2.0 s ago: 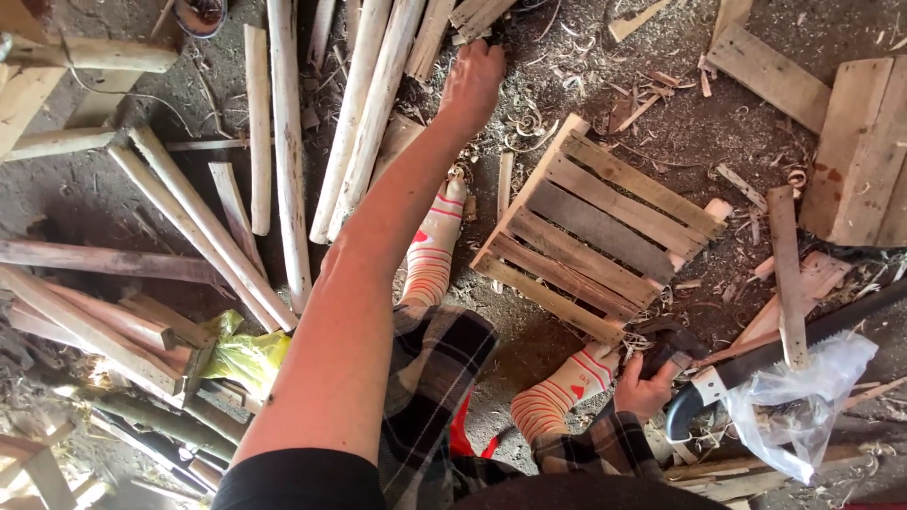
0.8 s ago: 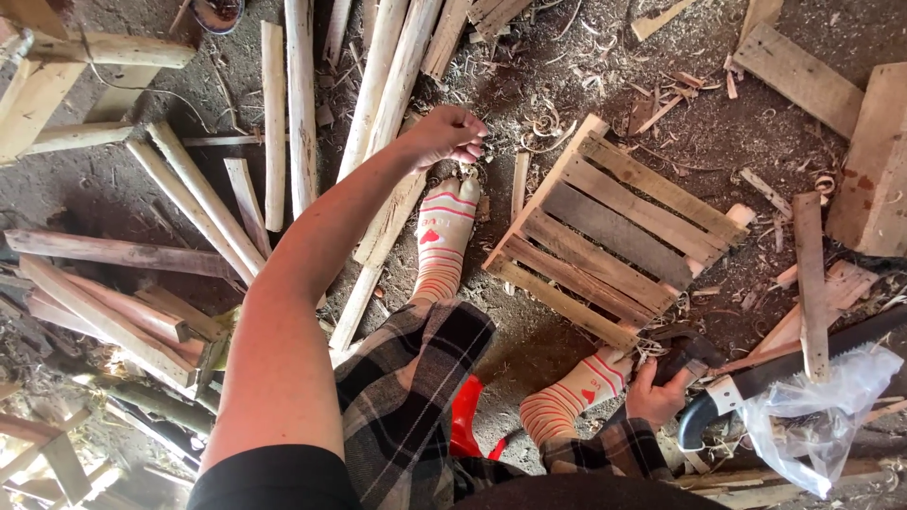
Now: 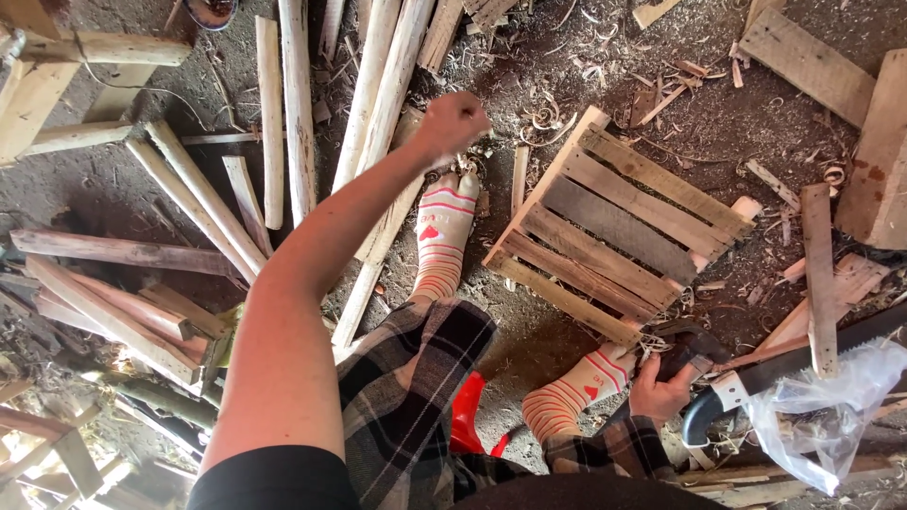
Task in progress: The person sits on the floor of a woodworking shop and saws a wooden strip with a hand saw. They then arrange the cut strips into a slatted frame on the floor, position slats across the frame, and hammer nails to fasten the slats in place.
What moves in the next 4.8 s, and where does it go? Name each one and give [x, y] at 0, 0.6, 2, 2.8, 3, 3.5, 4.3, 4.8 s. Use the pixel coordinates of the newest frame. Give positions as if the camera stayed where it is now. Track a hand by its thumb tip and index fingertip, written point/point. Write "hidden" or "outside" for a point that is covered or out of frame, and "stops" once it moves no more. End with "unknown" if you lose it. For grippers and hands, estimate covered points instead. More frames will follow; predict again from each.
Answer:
left hand: [484, 125]/[481, 127] [482, 117]/[483, 108] [656, 339]/[683, 334] [485, 126]/[489, 122] [493, 119]/[493, 116] [479, 115]/[489, 110] [487, 123]/[489, 122] [499, 123]/[495, 119]
right hand: [659, 356]/[675, 352] [656, 357]/[675, 351] [829, 482]/[818, 466] [659, 378]/[673, 370] [663, 378]/[668, 370] [667, 375]/[667, 369] [672, 374]/[670, 367] [674, 369]/[680, 362]

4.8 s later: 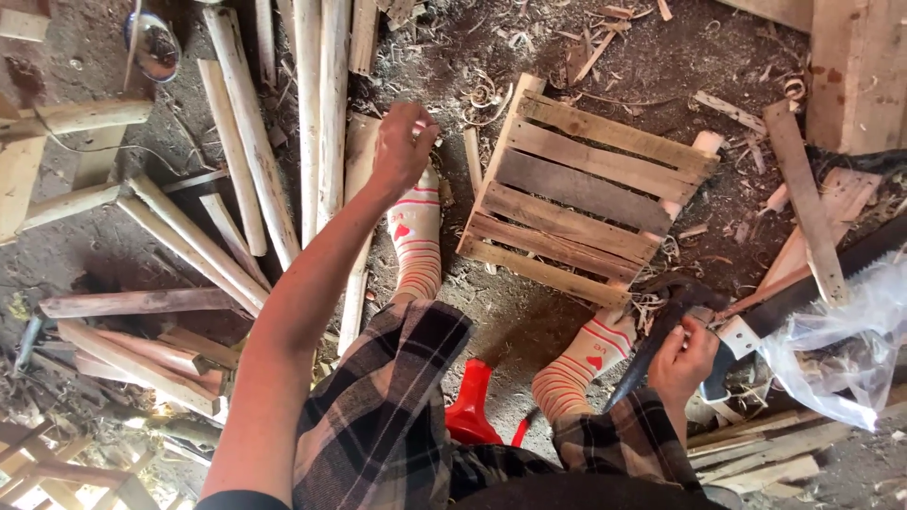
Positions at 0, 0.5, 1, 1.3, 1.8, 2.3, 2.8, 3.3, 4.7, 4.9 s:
left hand: [433, 127]/[429, 124] [605, 311]/[609, 303] [576, 300]/[573, 291] [540, 273]/[536, 266] [387, 237]/[383, 239] [470, 321]/[476, 308] [461, 192]/[455, 205] [447, 184]/[441, 202] [392, 309]/[393, 308] [387, 293]/[384, 290]
right hand: [679, 327]/[683, 318] [648, 309]/[629, 295] [813, 381]/[808, 375] [847, 377]/[906, 376] [598, 328]/[597, 322] [609, 317]/[608, 315] [608, 312]/[606, 309] [611, 320]/[610, 318] [675, 340]/[681, 338] [681, 332]/[692, 331]

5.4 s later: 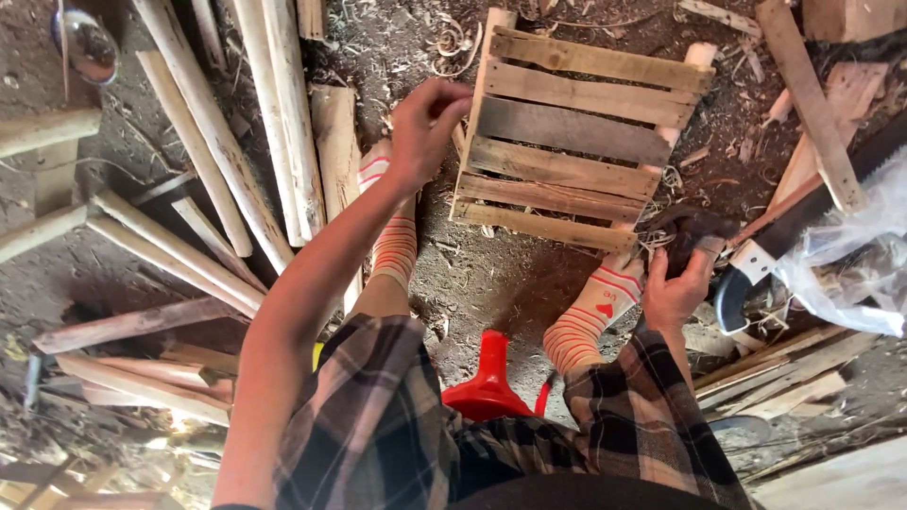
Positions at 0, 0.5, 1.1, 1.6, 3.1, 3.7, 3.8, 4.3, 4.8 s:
claw hammer with black handle: [672, 259] [672, 259] [672, 259] [672, 259] [674, 257] [719, 270] [699, 251] [536, 165] [527, 153]
small metal nail: [472, 95] [485, 69] [491, 67] [491, 73] [491, 80] stops
left hand: [464, 103]/[466, 104] [479, 69]/[485, 73] [485, 65]/[491, 70] [486, 75]/[489, 80] [491, 78]/[491, 83] [485, 86]/[484, 89] [483, 88]/[481, 94] [480, 94]/[475, 96] [484, 93]/[478, 101]
right hand: [662, 251]/[679, 251] [658, 249]/[678, 246] [660, 247]/[679, 247] [660, 247]/[680, 247] [663, 243]/[680, 245] [702, 263]/[713, 252] [681, 252]/[690, 240] [531, 150]/[531, 161] [514, 141]/[516, 143]

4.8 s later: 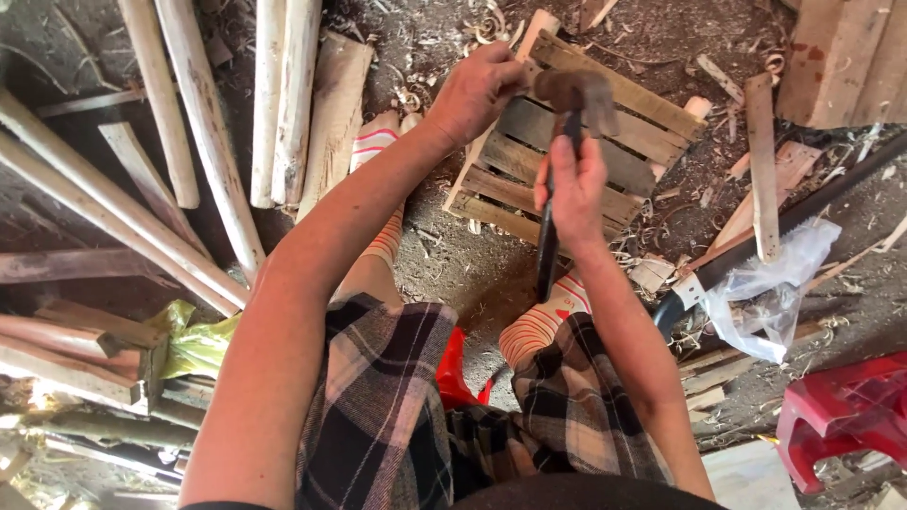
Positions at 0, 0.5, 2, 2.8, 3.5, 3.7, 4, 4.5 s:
claw hammer with black handle: [564, 156] [563, 157] [561, 147] [552, 152] [677, 272] [654, 288] [649, 294] [638, 301]
short flat wooden board: [333, 120] [333, 120] [333, 120] [333, 120] [333, 120] [333, 120] [336, 110] [278, 92]
left hand: [518, 84]/[512, 90] [515, 83]/[512, 89] [499, 84]/[502, 84] [502, 84]/[501, 85] [445, 151]/[453, 144] [380, 111]/[376, 117] [373, 111]/[322, 73] [308, 100]/[252, 61]
right hand: [561, 141]/[556, 144] [558, 138]/[557, 145] [562, 122]/[561, 133] [551, 132]/[549, 131] [663, 265]/[670, 276] [645, 277]/[658, 283] [640, 282]/[654, 286] [624, 293]/[650, 290]

